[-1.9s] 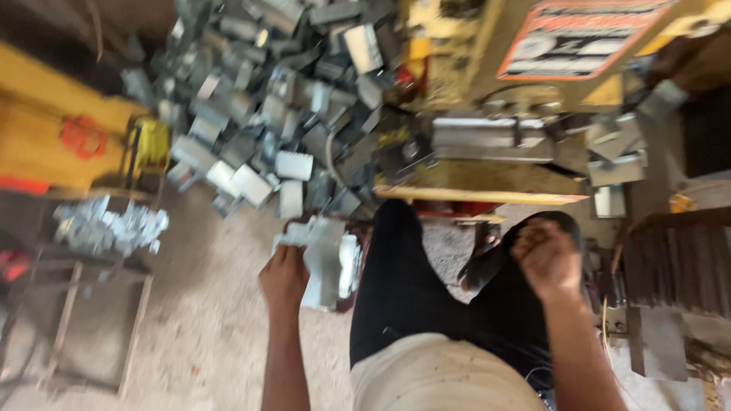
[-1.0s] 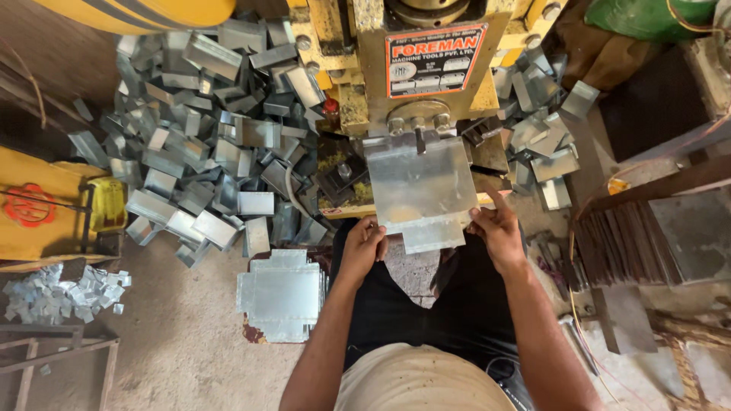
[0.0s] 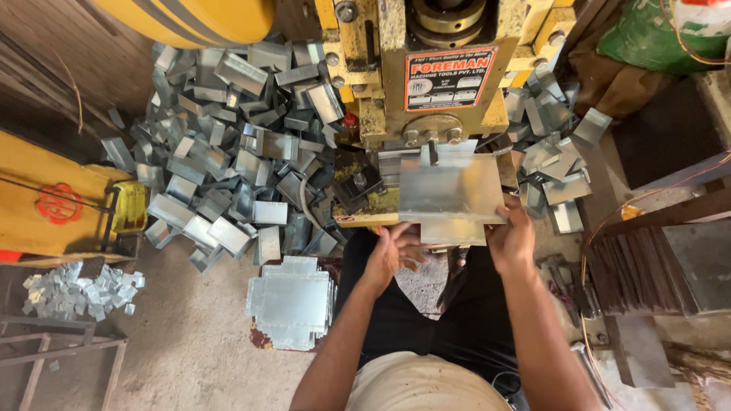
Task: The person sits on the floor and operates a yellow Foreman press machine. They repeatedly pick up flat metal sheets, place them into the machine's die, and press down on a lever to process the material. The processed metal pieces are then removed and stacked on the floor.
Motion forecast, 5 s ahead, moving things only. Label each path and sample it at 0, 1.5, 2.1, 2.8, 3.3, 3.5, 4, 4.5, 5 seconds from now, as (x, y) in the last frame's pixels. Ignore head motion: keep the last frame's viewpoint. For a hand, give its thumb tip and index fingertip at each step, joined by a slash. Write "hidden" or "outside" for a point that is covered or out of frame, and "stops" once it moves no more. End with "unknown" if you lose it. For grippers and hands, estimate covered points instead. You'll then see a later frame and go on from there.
notched galvanized metal sheet: (450, 193) (418, 201) (428, 190) (433, 187) (425, 190) (421, 186) (427, 186) stops
left hand: (382, 229)/(414, 220) (375, 229)/(384, 228) (374, 218)/(391, 224) (381, 219)/(409, 232) (392, 224)/(395, 222) (391, 223)/(392, 224) (415, 251)/(422, 251) (435, 199)/(435, 218) (407, 224)/(389, 200)
right hand: (504, 211)/(497, 198) (479, 229)/(465, 218) (501, 206)/(473, 205) (487, 187)/(479, 183) (438, 227)/(430, 228) (438, 223)/(430, 225) (441, 218)/(438, 218) (492, 210)/(461, 213) (449, 221)/(480, 185)

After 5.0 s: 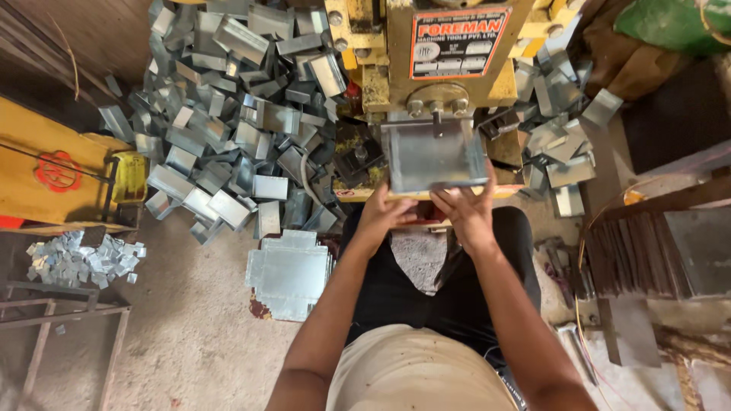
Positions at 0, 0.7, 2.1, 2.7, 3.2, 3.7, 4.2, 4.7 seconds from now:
notched galvanized metal sheet: (435, 156) (437, 149) hidden hidden hidden (544, 85) stops
notched galvanized metal sheet: (288, 274) (288, 274) (286, 268) (289, 268) (290, 262) (330, 218) (437, 169) (434, 160)
left hand: (410, 197)/(393, 173) (402, 172)/(380, 176) (332, 278)/(301, 256) (305, 290)/(267, 253) (290, 260)/(256, 234) (294, 222)/(289, 216) (395, 202)/(396, 192) (390, 187)/(397, 186)
right hand: (453, 195)/(486, 160) (453, 175)/(487, 149) (586, 202)/(555, 209) (557, 215)/(532, 220) (545, 220)/(525, 227) (435, 256)/(432, 229) (477, 201)/(473, 181) (481, 183)/(485, 165)

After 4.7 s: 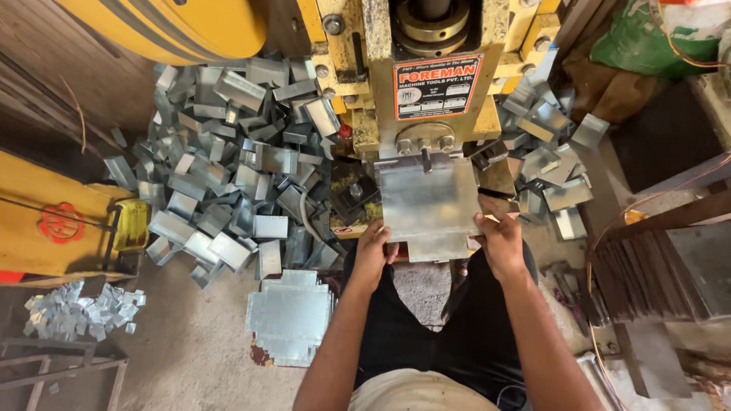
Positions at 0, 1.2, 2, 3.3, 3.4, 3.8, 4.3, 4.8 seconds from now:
notched galvanized metal sheet: (428, 203) (446, 203) (422, 209) (450, 194) (434, 199) (423, 201) stops
left hand: (389, 229)/(396, 227) (419, 246)/(427, 219) (387, 234)/(388, 225) (406, 235)/(414, 227) (402, 231)/(402, 222) (389, 228)/(384, 215) (414, 258)/(424, 258) (438, 215)/(436, 235)
right hand: (477, 220)/(480, 203) (463, 318)/(442, 319) (496, 222)/(475, 220) (471, 225)/(468, 211) (449, 233)/(447, 222) (439, 235)/(434, 235) (439, 230)/(437, 228) (493, 214)/(462, 214)

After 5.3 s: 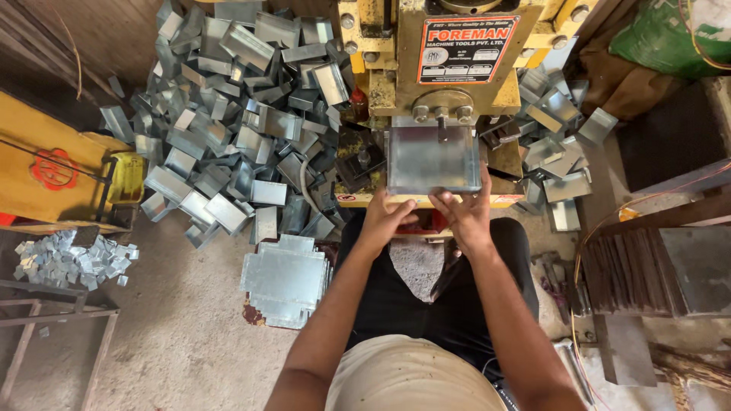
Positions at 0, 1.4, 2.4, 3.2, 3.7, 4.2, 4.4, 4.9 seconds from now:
notched galvanized metal sheet: (433, 159) (439, 211) hidden (587, 103) stops
notched galvanized metal sheet: (284, 280) (284, 280) (281, 282) (404, 207) (442, 178) (447, 160) (442, 168) (466, 196)
left hand: (401, 193)/(406, 185) (384, 248)/(380, 232) (323, 304)/(294, 287) (365, 244)/(364, 222) (400, 201)/(407, 194) (368, 188)/(400, 184) (382, 197)/(416, 187) (426, 206)/(424, 200)
right hand: (450, 195)/(481, 165) (495, 216)/(486, 211) (520, 213)/(499, 214) (449, 249)/(445, 231) (484, 209)/(493, 187) (530, 175)/(503, 167) (504, 166)/(493, 164) (524, 228)/(512, 226)

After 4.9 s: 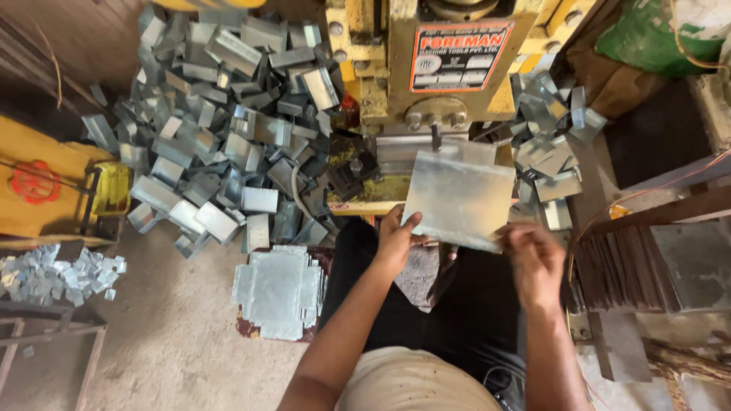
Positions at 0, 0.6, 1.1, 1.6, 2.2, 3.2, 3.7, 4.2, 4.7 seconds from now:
notched galvanized metal sheet: (459, 199) (430, 177) (437, 152) (465, 176) (424, 167) (458, 204) (424, 155) (429, 147) (435, 189)
left hand: (420, 210)/(417, 203) (383, 199)/(394, 202) (360, 196)/(389, 196) (399, 215)/(413, 207) (392, 208)/(389, 194) (386, 190)/(413, 202) (394, 188)/(385, 170) (403, 182)/(370, 168) (432, 241)/(402, 197)
right hand: (518, 230)/(507, 227) (495, 199)/(476, 196) (515, 180)/(476, 183) (488, 198)/(485, 189) (439, 204)/(427, 210) (491, 188)/(492, 169) (448, 187)/(467, 160) (451, 181)/(488, 157) (493, 199)/(478, 198)

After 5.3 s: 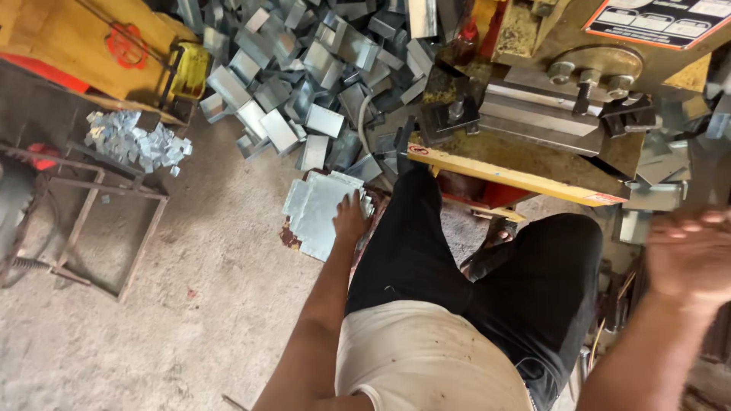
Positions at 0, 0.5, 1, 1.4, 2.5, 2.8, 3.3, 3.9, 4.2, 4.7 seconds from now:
notched galvanized metal sheet: (323, 212) (323, 212) (324, 208) (316, 208) (548, 157) (549, 151) (565, 128) (576, 149) (557, 147) (552, 139)
left hand: (375, 217)/(357, 189) (347, 237)/(330, 221) (319, 226)/(307, 237) (307, 217)/(293, 220) (490, 166)/(489, 162) (486, 156)/(485, 152) (469, 142)/(503, 151) (531, 171)/(525, 146) (499, 164)/(498, 170) (479, 140)/(494, 152)
right hand: outside/(710, 238) (638, 226)/(602, 221) (613, 219)/(581, 216) (608, 221)/(575, 219) (594, 207)/(609, 180) (599, 193)/(615, 169) (668, 164)/(621, 152) (613, 245)/(598, 235) (606, 205)/(617, 179) (630, 184)/(608, 165)

